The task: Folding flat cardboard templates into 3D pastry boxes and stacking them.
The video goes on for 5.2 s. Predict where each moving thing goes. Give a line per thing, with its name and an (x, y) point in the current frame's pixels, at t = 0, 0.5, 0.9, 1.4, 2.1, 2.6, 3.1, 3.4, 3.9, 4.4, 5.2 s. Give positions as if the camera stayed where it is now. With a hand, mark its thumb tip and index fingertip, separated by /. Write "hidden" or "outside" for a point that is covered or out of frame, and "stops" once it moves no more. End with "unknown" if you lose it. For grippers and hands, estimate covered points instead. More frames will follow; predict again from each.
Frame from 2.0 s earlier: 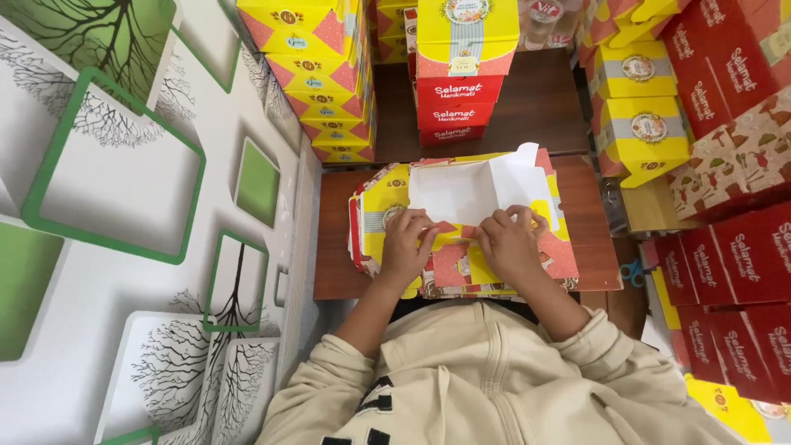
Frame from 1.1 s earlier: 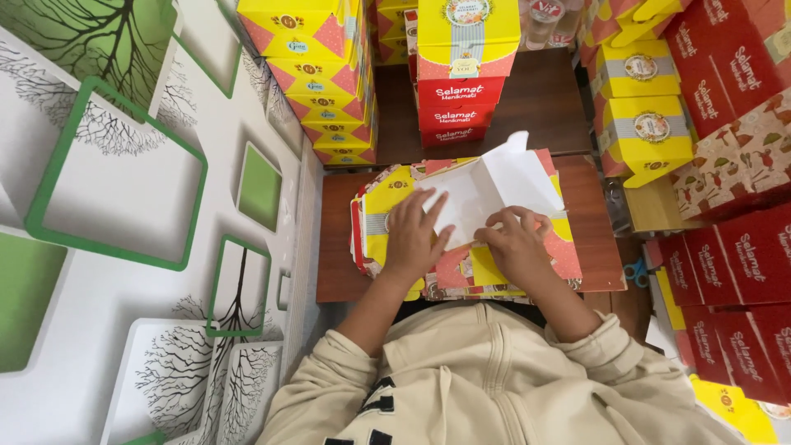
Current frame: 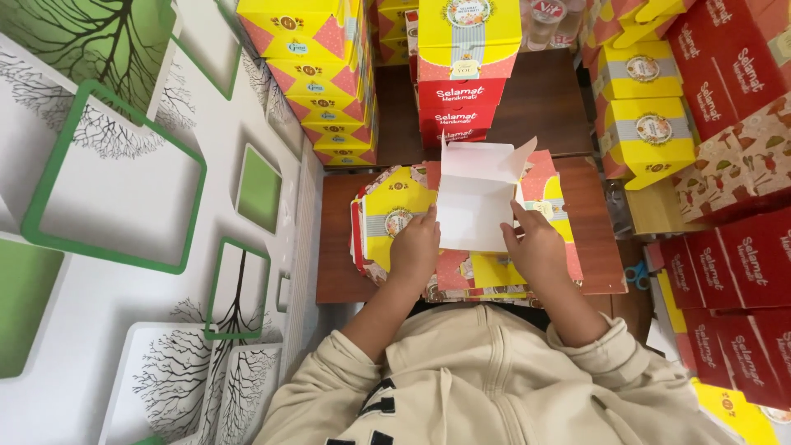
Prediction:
left hand: (436, 227)/(431, 207) (443, 231)/(439, 210) (441, 185)/(418, 166) (465, 154)/(418, 131) (439, 168)/(427, 135) (437, 223)/(447, 187) (433, 211)/(431, 181) (437, 216)/(430, 183) (445, 220)/(434, 186) (440, 222)/(436, 189) (458, 244)/(438, 191)
right hand: (505, 226)/(513, 206) (521, 218)/(522, 200) (539, 176)/(558, 158) (521, 146)/(541, 125) (524, 159)/(529, 163) (528, 211)/(519, 191) (520, 216)/(517, 187) (502, 226)/(505, 191) (518, 208)/(512, 182) (508, 230)/(510, 191) (497, 248)/(511, 206)

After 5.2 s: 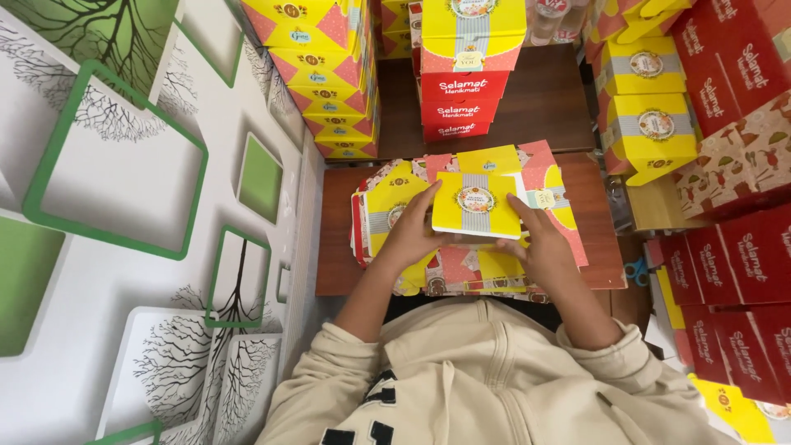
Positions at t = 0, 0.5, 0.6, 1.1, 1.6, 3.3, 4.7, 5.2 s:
yellow and pink pastry box: (476, 208) (477, 206) (478, 206) (476, 206) (474, 181) (493, 0) (495, 9) (495, 9)
left hand: (459, 236)/(439, 184) (438, 236)/(446, 225) (438, 237)/(446, 228) (437, 239)/(444, 233) (437, 213)/(440, 207) (423, 209)/(409, 181) stops
right hand: (498, 242)/(512, 200) (513, 237)/(511, 228) (513, 240)/(512, 234) (515, 240)/(511, 233) (512, 210)/(509, 207) outside (720, 169)/(712, 182) unknown

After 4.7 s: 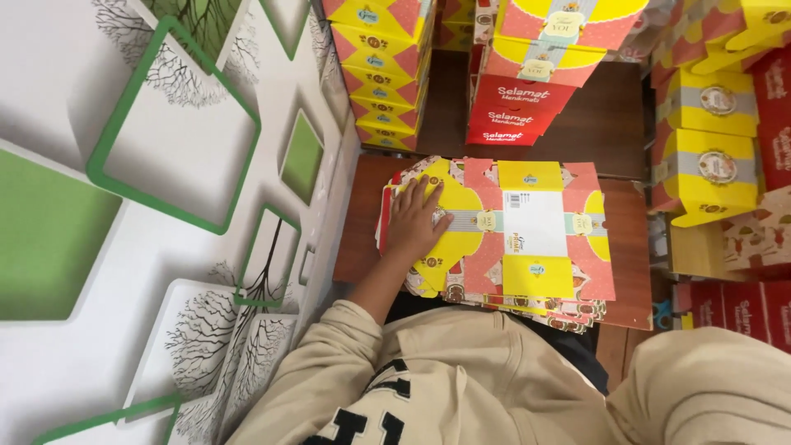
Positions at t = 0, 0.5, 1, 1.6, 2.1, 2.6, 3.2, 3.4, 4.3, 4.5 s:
yellow and pink pastry box: (569, 20) (569, 20) (569, 20) (569, 20) (569, 20) (596, 16) (662, 22) (700, 19) hidden hidden
stack of red and yellow boxes: (524, 93) (524, 93) (524, 93) (524, 93) (525, 94) (544, 86) (600, 82) (628, 78) (601, 41) (588, 75)

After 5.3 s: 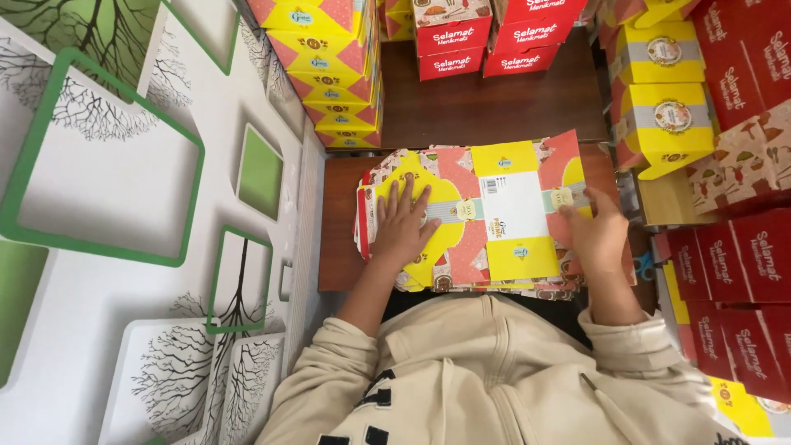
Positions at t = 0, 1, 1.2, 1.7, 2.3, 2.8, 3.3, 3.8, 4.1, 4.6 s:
yellow and pink pastry box template: (487, 213) (557, 282) (517, 236) (489, 208) (489, 205) (488, 215) (476, 210) (499, 203) (497, 196) (500, 196)
left hand: (435, 216)/(426, 186) (373, 203)/(368, 205) (382, 200)/(361, 175) (480, 217)/(461, 184) (498, 243)/(474, 195) (432, 228)/(404, 185) (455, 219)/(427, 206) (470, 226)/(449, 188) (475, 221)/(467, 190) (478, 226)/(483, 171)
right hand: (555, 212)/(579, 193) (610, 190)/(621, 182) (609, 190)/(600, 174) (500, 231)/(499, 203) (482, 212)/(490, 175) (482, 203)/(489, 177) (490, 203)/(489, 180) (489, 201)/(497, 176) (479, 203)/(488, 176) (474, 212)/(471, 193)

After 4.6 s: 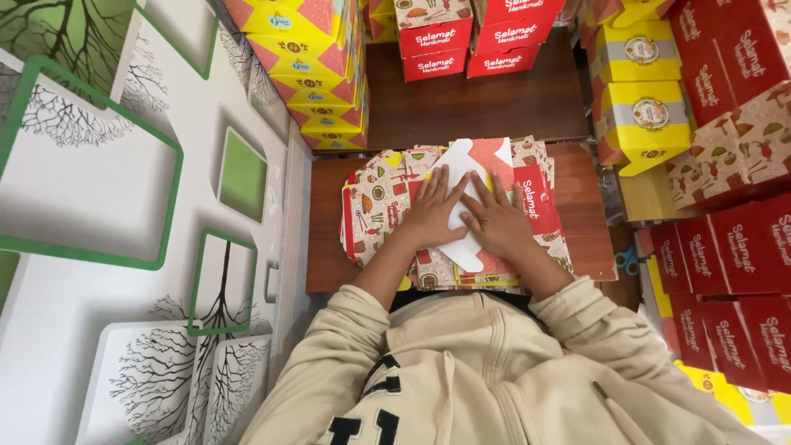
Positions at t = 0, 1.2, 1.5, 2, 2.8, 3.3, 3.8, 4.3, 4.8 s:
yellow and pink pastry box template: (470, 201) (457, 202) (455, 204) stops
left hand: (465, 227)/(469, 173) (405, 257)/(425, 228) (418, 237)/(421, 236) (426, 253)/(437, 222) (467, 232)/(461, 201) (469, 227)/(455, 187) (461, 189)/(444, 159) (445, 192)/(428, 170) (420, 179)/(408, 164)
right hand: (460, 213)/(459, 194) (550, 226)/(535, 211) (533, 235)/(542, 210) (510, 252)/(494, 227) (496, 202)/(536, 159) (494, 217)/(517, 196) (482, 217)/(517, 181) (475, 211)/(493, 180) (477, 210)/(495, 180)

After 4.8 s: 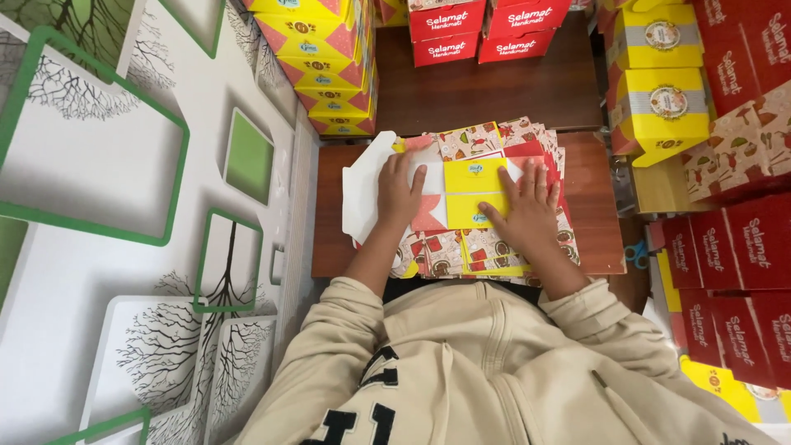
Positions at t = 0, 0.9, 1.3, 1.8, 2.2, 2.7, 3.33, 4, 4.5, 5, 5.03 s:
yellow and pink pastry box template: (455, 193) (451, 195) (455, 189) (448, 188) (450, 188) (442, 187) (447, 184) (449, 181) (469, 150) (461, 162) (460, 162)
left hand: (426, 168)/(414, 153) (459, 209)/(448, 179) (459, 216)/(454, 183) (470, 220)/(466, 215) (469, 222)/(465, 216) (464, 225)/(463, 210) (447, 228)/(448, 226) (462, 222)/(480, 207) (442, 185)/(444, 185) (488, 225)/(476, 190) (483, 226)/(476, 190)
right hand: (483, 201)/(502, 170) (516, 193)/(531, 170) (549, 219)/(549, 216) (524, 227)/(517, 219) (533, 215)/(527, 208) (506, 217)/(497, 217) (485, 210)/(492, 216) (490, 209)/(491, 218) (530, 191)/(538, 175) (494, 216)/(480, 203) (495, 216)/(482, 204)

